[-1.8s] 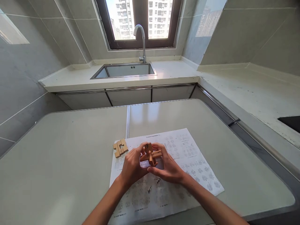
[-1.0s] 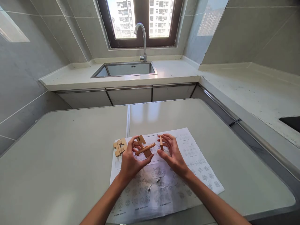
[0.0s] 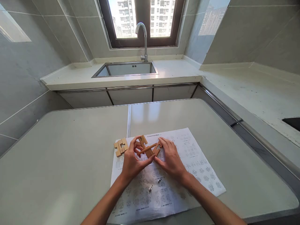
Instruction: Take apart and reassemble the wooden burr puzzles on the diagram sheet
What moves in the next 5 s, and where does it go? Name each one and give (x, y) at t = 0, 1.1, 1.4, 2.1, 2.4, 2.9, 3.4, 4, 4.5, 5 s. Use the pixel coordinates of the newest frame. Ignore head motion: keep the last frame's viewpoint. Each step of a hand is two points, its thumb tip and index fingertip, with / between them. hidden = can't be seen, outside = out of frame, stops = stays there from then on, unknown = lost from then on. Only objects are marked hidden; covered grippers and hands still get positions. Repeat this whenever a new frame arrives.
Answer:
brown flat wooden piece with closed slot: (149, 148) (151, 153) (150, 151) (150, 153) (150, 153) (149, 154) (150, 153) (152, 152) (153, 152) (152, 156)
left hand: (153, 155)/(142, 137) (157, 161)/(148, 139) (157, 160)/(153, 144) (154, 155)/(153, 145) (153, 154)/(153, 145) (154, 155)/(151, 149) (154, 153)/(152, 148) (155, 156)/(152, 147) (149, 152)/(153, 144) (150, 153)/(152, 144)
right hand: (155, 155)/(157, 138) (157, 152)/(156, 151) (158, 151)/(158, 150) (157, 152)/(158, 152) (157, 153)/(158, 153) (157, 155)/(159, 155) (157, 154)/(159, 154) (158, 151)/(161, 152) (162, 146)/(162, 149) (161, 152)/(164, 154)

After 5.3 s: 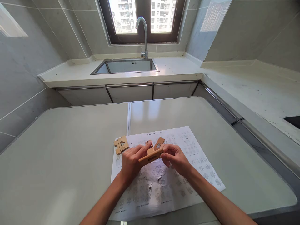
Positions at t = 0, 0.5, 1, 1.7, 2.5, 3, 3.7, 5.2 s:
brown flat wooden piece with C-shaped notch: (159, 144) (159, 144) (159, 144) (159, 144) (159, 144) (159, 144) (159, 144) (149, 153)
brown flat wooden piece with C-shaped notch: (150, 149) (150, 149) (150, 149) (150, 149) (152, 151) (149, 148) (148, 146) (146, 157)
brown flat wooden piece with closed slot: (151, 157) (151, 157) (151, 158) (151, 158) (160, 170) (171, 155) (168, 150) (156, 152)
left hand: (150, 152)/(152, 143) (150, 153)/(152, 143) (153, 155)/(152, 143) (149, 152)/(152, 144) (147, 150)/(153, 144) (145, 147)/(151, 140) (149, 149)/(152, 140) (158, 162)/(156, 139)
right hand: (160, 155)/(164, 156) (160, 157)/(165, 158) (161, 156)/(164, 157) (161, 160)/(165, 159) (167, 162)/(166, 162) (167, 141)/(169, 148) (169, 140)/(168, 141) (159, 150)/(154, 146)

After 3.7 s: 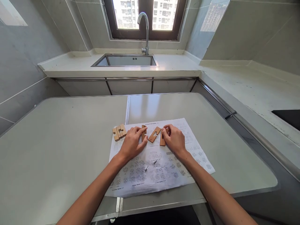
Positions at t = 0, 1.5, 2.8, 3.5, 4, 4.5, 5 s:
brown flat wooden piece with C-shaped notch: (154, 134) (145, 141) (131, 131) stops
brown flat wooden piece with C-shaped notch: (144, 133) (142, 143) hidden (124, 134) stops
brown flat wooden piece with closed slot: (163, 137) (151, 138) (135, 128) stops
left hand: (145, 136)/(149, 129) (153, 149)/(152, 127) (137, 133)/(137, 125) (152, 149)/(160, 137) stops
right hand: (164, 129)/(164, 131) (154, 137)/(150, 134) (154, 137)/(150, 135) (156, 139)/(153, 139) stops

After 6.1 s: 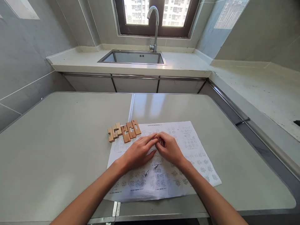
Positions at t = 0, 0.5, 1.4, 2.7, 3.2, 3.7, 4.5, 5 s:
pale notched wooden bar: (111, 135) (111, 135) (111, 135) hidden hidden (108, 128) (166, 139) (170, 137)
pale notched wooden bar: (115, 132) (115, 132) (115, 132) (117, 124) (115, 125) (110, 127) (172, 142) (179, 139)
pale notched wooden bar: (119, 129) (119, 129) (119, 129) (118, 124) (116, 125) (113, 127) (147, 131) (179, 136)
left hand: (154, 150)/(162, 140) (154, 150)/(162, 140) (154, 150)/(162, 140) (121, 123)/(120, 121) (118, 124)/(117, 122) (114, 127)/(114, 123) (160, 140)/(170, 132) (171, 142)/(178, 124)
right hand: (158, 142)/(155, 143) (158, 142)/(155, 143) (158, 142)/(155, 143) (156, 140)/(154, 143) (156, 140)/(154, 142) (157, 140)/(154, 142) (168, 131)/(157, 133) (169, 128)/(164, 125)

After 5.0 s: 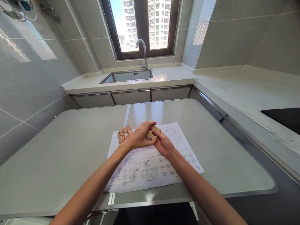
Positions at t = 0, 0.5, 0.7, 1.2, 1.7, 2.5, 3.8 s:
pale notched wooden bar: (150, 134) (140, 130) (134, 136) (134, 133) (137, 133) stops
pale notched wooden bar: (156, 132) (151, 129) (148, 130) (144, 133) (135, 131) stops
left hand: (156, 140)/(159, 125) (147, 133)/(146, 125) (134, 126)/(140, 138) (139, 131)/(143, 133) (140, 132)/(145, 135) (142, 135)/(146, 135) (140, 134)/(143, 133)
right hand: (153, 129)/(150, 127) (151, 128)/(151, 130) (149, 131)/(151, 135) (150, 136)/(152, 136) unknown

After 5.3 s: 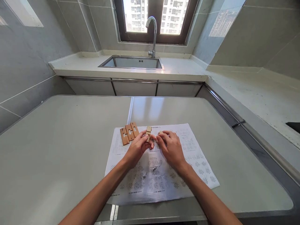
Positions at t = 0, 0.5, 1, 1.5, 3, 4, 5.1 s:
pale notched wooden bar: (149, 133) (149, 133) (150, 134) (153, 136) (154, 140) (148, 130) (150, 130)
pale notched wooden bar: (161, 134) (164, 131) (156, 134) (154, 137) (158, 135) (150, 129) (150, 130)
left hand: (150, 135)/(152, 135) (150, 135)/(152, 135) (153, 136)/(155, 137) (157, 138)/(159, 140) (161, 144)/(165, 140) (151, 135)/(154, 130) (151, 134)/(154, 132)
right hand: (158, 138)/(157, 137) (164, 135)/(164, 128) (159, 138)/(158, 135) (156, 141)/(160, 129) (158, 138)/(158, 133) (157, 141)/(158, 138) (161, 133)/(160, 134)

